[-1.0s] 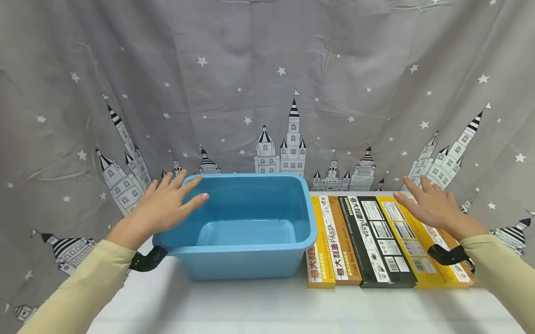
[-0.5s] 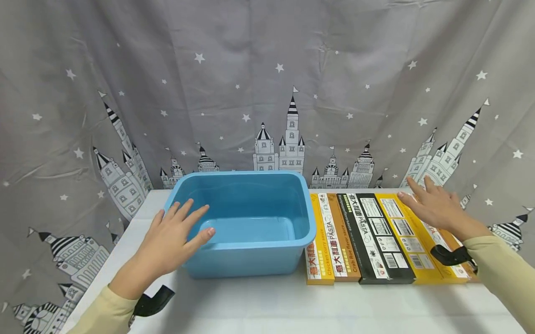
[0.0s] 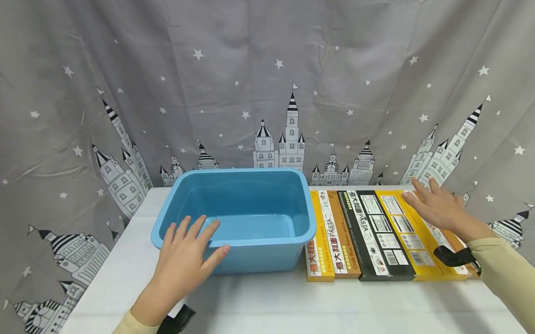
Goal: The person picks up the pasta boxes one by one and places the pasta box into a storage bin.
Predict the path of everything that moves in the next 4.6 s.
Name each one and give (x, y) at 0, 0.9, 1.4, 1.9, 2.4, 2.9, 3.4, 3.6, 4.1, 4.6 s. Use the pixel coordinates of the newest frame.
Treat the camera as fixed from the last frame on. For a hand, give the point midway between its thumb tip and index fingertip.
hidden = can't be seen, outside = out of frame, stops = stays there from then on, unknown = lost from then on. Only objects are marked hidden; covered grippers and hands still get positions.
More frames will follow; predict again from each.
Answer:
brown pasta box: (449, 235) (449, 235) (449, 235) (449, 235) (445, 221) (446, 222) (448, 226) (454, 231) (468, 248) (469, 248)
right hand: (398, 185) (405, 189) (408, 192) (411, 197) (434, 227) (437, 230) (446, 236) (455, 244) (469, 267) (469, 271)

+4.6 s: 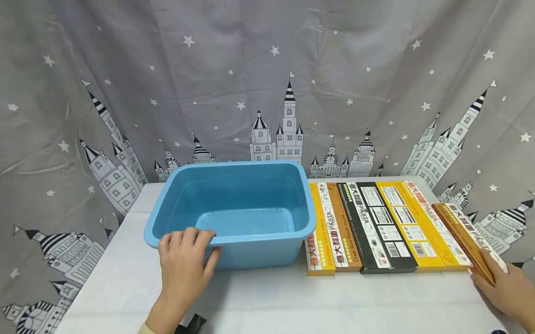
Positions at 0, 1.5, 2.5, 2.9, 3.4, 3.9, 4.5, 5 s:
brown pasta box: (475, 241) (452, 200) (321, 147) (276, 161) (242, 178) (228, 192) (231, 202) (233, 205)
right hand: (471, 263) (456, 214) (330, 159) (287, 171) (254, 184) (232, 196) (229, 205) (232, 208)

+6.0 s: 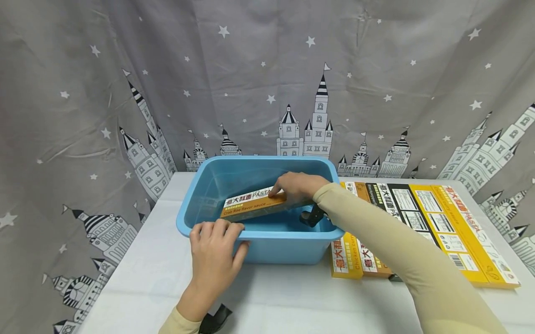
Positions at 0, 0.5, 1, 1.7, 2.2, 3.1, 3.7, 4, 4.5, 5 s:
brown pasta box: (265, 202) (266, 203) (271, 213) stops
yellow pasta box: (474, 230) (474, 230) (474, 230) (474, 230) (474, 230) (488, 226) (488, 229) (489, 234) (500, 246) (501, 246)
right hand: (268, 202) (267, 195) (266, 189) (387, 171) (465, 209) (460, 235) (461, 234) (467, 242) (484, 262) (486, 265)

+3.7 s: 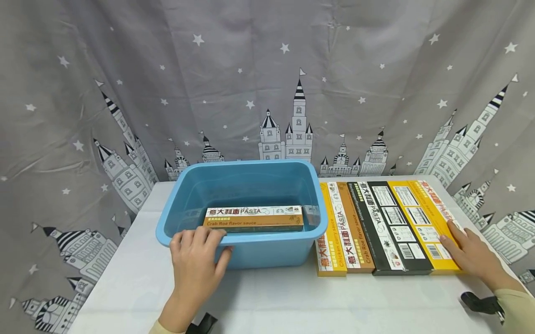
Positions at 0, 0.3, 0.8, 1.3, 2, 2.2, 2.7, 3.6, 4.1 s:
yellow pasta box: (446, 220) (448, 224) (459, 234) (460, 234) (460, 234) (461, 234) (466, 227) (393, 154) (309, 151)
right hand: (436, 227) (442, 233) (458, 252) (460, 254) (461, 254) (461, 253) (464, 244) (395, 169) (319, 162)

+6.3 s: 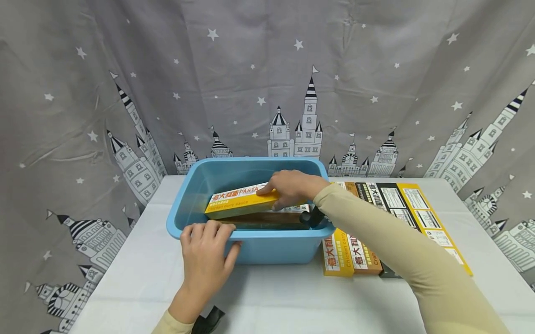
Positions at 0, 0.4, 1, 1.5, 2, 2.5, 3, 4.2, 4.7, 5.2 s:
right hand: (255, 200) (258, 200) (264, 192) (264, 189) (305, 168) (392, 184) (430, 214) (417, 226) (418, 226) (424, 231)

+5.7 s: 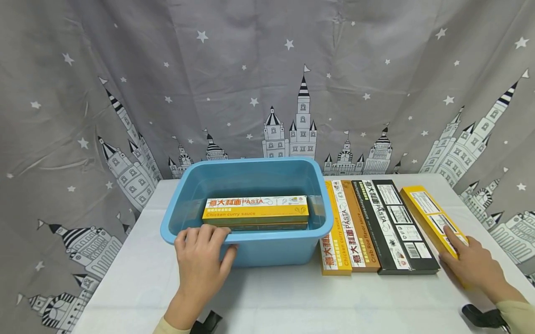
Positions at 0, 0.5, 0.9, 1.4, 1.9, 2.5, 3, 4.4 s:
yellow pasta box with white label panels: (441, 229) (443, 230) (442, 230) (442, 225) (429, 190) (354, 166) (304, 166) (248, 219)
right hand: (432, 236) (433, 236) (434, 234) (437, 229) (425, 195) (357, 173) (312, 175) (243, 225)

